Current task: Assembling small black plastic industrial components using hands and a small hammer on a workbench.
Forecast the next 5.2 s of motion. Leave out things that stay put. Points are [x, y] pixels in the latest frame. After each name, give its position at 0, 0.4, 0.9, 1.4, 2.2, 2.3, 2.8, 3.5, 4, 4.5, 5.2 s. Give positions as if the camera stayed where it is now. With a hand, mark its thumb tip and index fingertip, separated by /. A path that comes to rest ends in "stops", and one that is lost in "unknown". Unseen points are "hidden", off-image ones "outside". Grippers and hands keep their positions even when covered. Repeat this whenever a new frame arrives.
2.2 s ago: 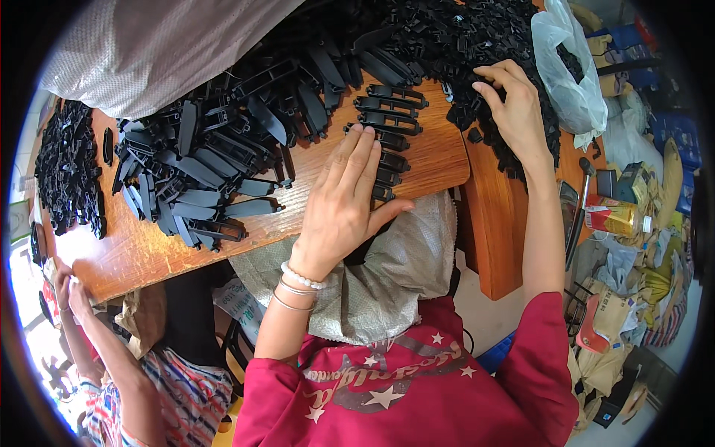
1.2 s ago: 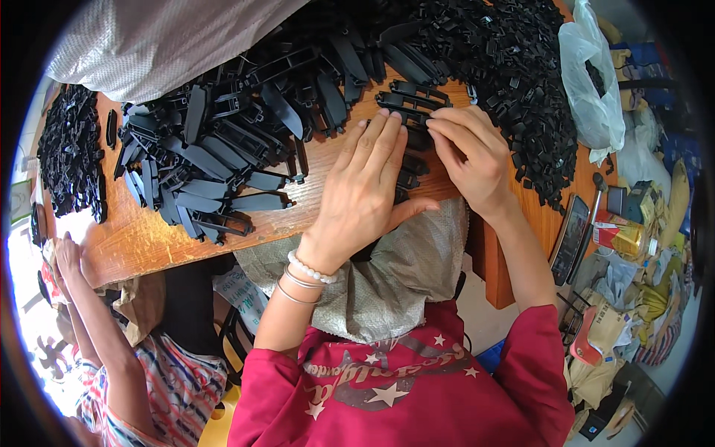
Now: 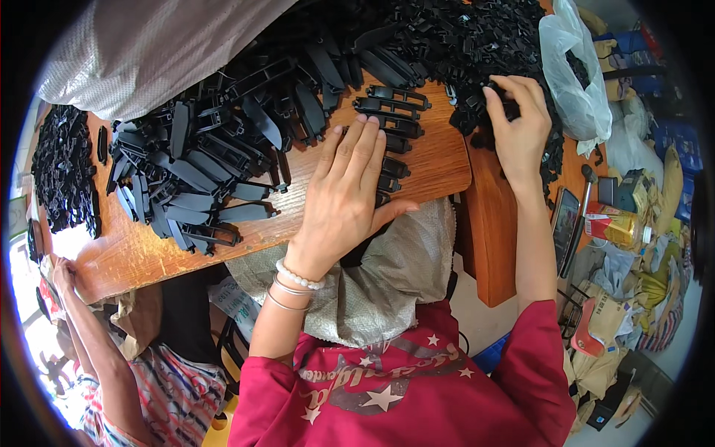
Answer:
long black plastic housing: hidden hidden hidden hidden hidden hidden hidden hidden hidden [368, 34] [396, 220]
small black plastic clip: [489, 85] [475, 107] [396, 107] [396, 107] [406, 112] [406, 112] hidden hidden hidden hidden hidden
small black plastic clip: hidden hidden hidden hidden [481, 90] [479, 92] [416, 97] [418, 102] hidden hidden hidden
left hand: [410, 206]/[377, 134] [412, 208]/[377, 134] [425, 198]/[388, 126] [424, 198]/[388, 124] [424, 202]/[382, 125] [427, 196]/[387, 117] [432, 180]/[397, 105] [430, 174]/[397, 103] [380, 190]/[364, 151] [330, 253]/[319, 233] [399, 227]/[387, 196]
right hand: [485, 93]/[492, 80] [480, 106]/[466, 81] [409, 115]/[410, 107] [410, 115]/[408, 108] [479, 98]/[478, 79] [477, 103]/[473, 82] [425, 103]/[425, 89] [451, 109]/[446, 95] [554, 171]/[552, 165] [383, 30]/[382, 24] [444, 195]/[395, 157]

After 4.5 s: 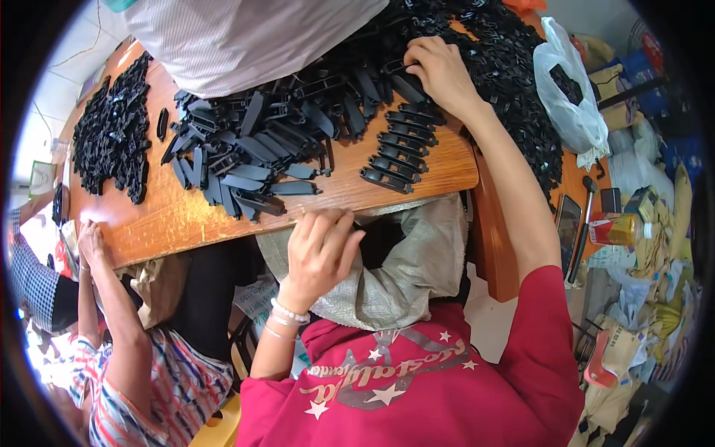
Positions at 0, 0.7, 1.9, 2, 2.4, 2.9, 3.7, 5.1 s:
long black plastic housing: [398, 66] [415, 199] hidden hidden hidden hidden hidden hidden
left hand: [359, 234]/[352, 213] [419, 214]/[409, 185] [383, 211]/[383, 188] [386, 211]/[388, 183] [389, 215]/[392, 187] [406, 211]/[400, 175] [413, 202]/[396, 190] [447, 202]/[430, 149]
right hand: [409, 63]/[409, 59] [449, 166]/[415, 149] [497, 172]/[439, 203] [528, 180]/[461, 194] [495, 151]/[445, 186] [504, 136]/[462, 172] [486, 116]/[445, 153] [524, 102]/[486, 126]

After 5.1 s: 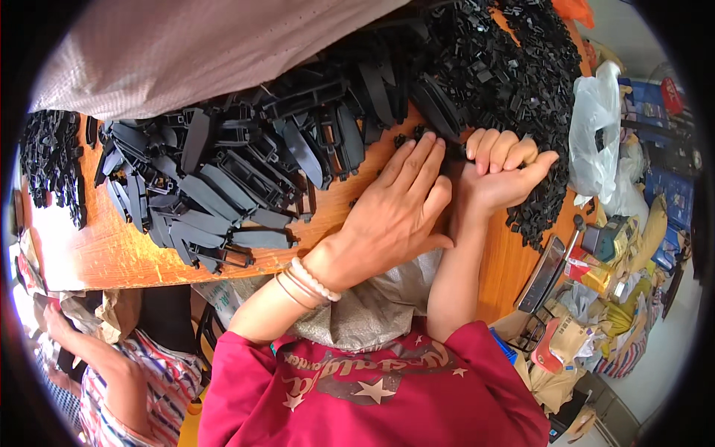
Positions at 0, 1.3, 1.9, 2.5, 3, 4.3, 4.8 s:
row of black plastic housings: [449, 162] [416, 184] hidden hidden hidden hidden hidden
long black plastic housing: hidden hidden [403, 255] [392, 272] [383, 270] [406, 226] [413, 206]
long black plastic housing: hidden hidden hidden hidden [434, 117] [434, 117] [439, 101]
small black plastic clip: hidden hidden hidden [504, 168] [440, 248] hidden hidden
left hand: [442, 244]/[438, 184] [420, 217]/[424, 170] [409, 255]/[392, 206] [395, 264]/[405, 241] [376, 249]/[400, 237] [393, 200]/[395, 200] [413, 112]/[425, 100]
right hand: [563, 160]/[512, 173] [479, 172]/[444, 164] [446, 244]/[405, 221] [501, 172]/[507, 166] [432, 252]/[437, 242] [423, 223]/[428, 210] [484, 170]/[489, 167]

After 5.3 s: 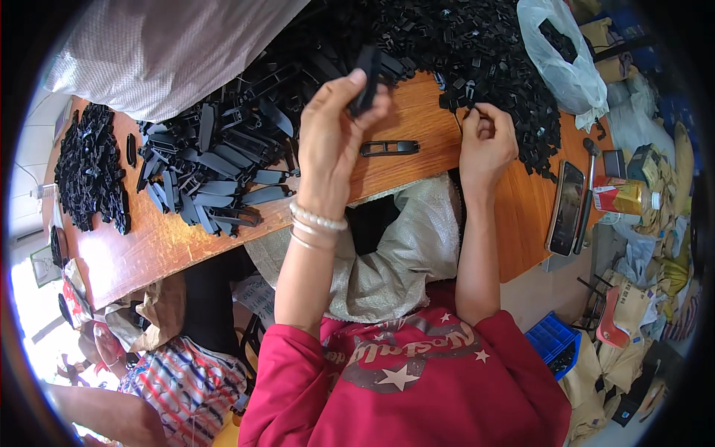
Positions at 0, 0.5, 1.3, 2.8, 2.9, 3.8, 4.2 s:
long black plastic housing: [365, 80] [404, 168] [402, 183] [391, 125] stops
long black plastic housing: hidden [383, 61] [383, 61] [382, 57] [382, 58] [391, 176] [394, 187]
small black plastic clip: [469, 106] [420, 144] hidden hidden hidden hidden hidden
small black plastic clip: hidden hidden hidden [443, 102] [442, 104] [447, 119] [440, 98]
left hand: [350, 74]/[362, 79] [399, 170]/[413, 145] [401, 189]/[409, 164] [391, 72]/[373, 72] [387, 76]/[368, 78] [380, 189]/[391, 150] [382, 199]/[396, 157]
right hand: [473, 111]/[477, 106] [427, 152]/[430, 143] [433, 183]/[414, 163] [448, 100]/[461, 107] [447, 100]/[459, 106] [441, 120]/[440, 110] [433, 100]/[444, 97]

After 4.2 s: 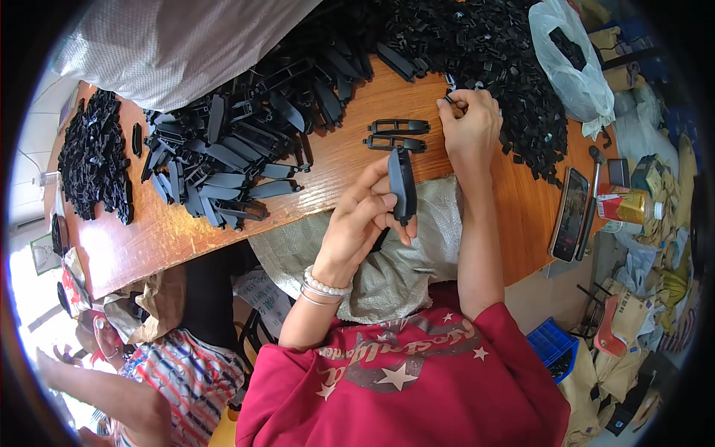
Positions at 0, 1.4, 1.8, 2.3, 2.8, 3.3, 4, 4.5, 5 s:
long black plastic housing: [402, 186] [410, 193] [404, 203] [403, 144] stops
long black plastic housing: [395, 61] [395, 61] [395, 61] [394, 55] [393, 50] [386, 160] [378, 204] [388, 203] [391, 207]
small black plastic clip: hidden hidden hidden hidden [445, 106] [440, 112] [438, 116] [406, 167] hidden
left hand: [389, 197]/[404, 156] [405, 212]/[409, 169] [383, 184]/[394, 190] [400, 58]/[378, 52] [395, 41]/[382, 54] [371, 149]/[368, 164] [363, 189]/[372, 179] [374, 197]/[389, 163] [389, 208]/[377, 166]
right hand: [442, 101]/[453, 99] [432, 199]/[422, 167] [422, 195]/[417, 172] [445, 137]/[455, 127] [446, 123]/[453, 106] [441, 114]/[446, 112] [439, 117]/[440, 110] [412, 170]/[412, 159] [408, 208]/[398, 176]

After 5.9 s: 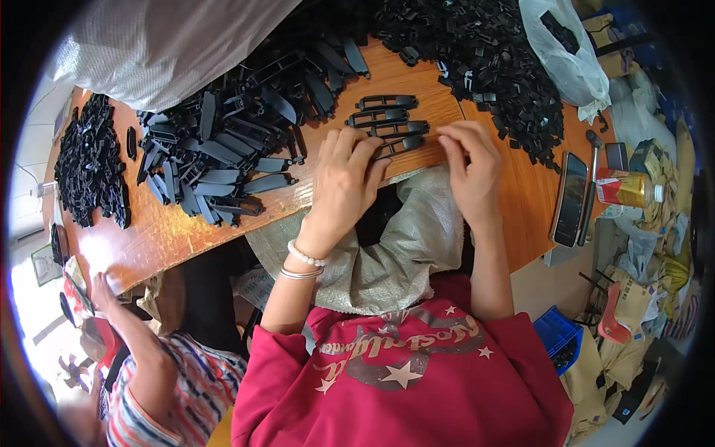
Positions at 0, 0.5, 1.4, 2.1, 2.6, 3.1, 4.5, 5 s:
long black plastic housing: [355, 56] [361, 73] [371, 108] [401, 187] [401, 199] [386, 199] [391, 146] [391, 146]
small black plastic clip: hidden hidden [450, 90] [413, 162] hidden hidden hidden hidden
left hand: [383, 159]/[378, 142] [369, 67]/[369, 55] [375, 109]/[361, 117] [396, 192]/[391, 156] [400, 205]/[396, 169] [368, 175]/[371, 176] [389, 190]/[396, 152] [402, 197]/[392, 151]
right hand: [442, 139]/[442, 131] [429, 57]/[427, 53] [447, 92]/[456, 86] [421, 167]/[424, 157] [428, 201]/[409, 177] [415, 188]/[405, 166] [425, 175]/[423, 157] [415, 189]/[414, 175]

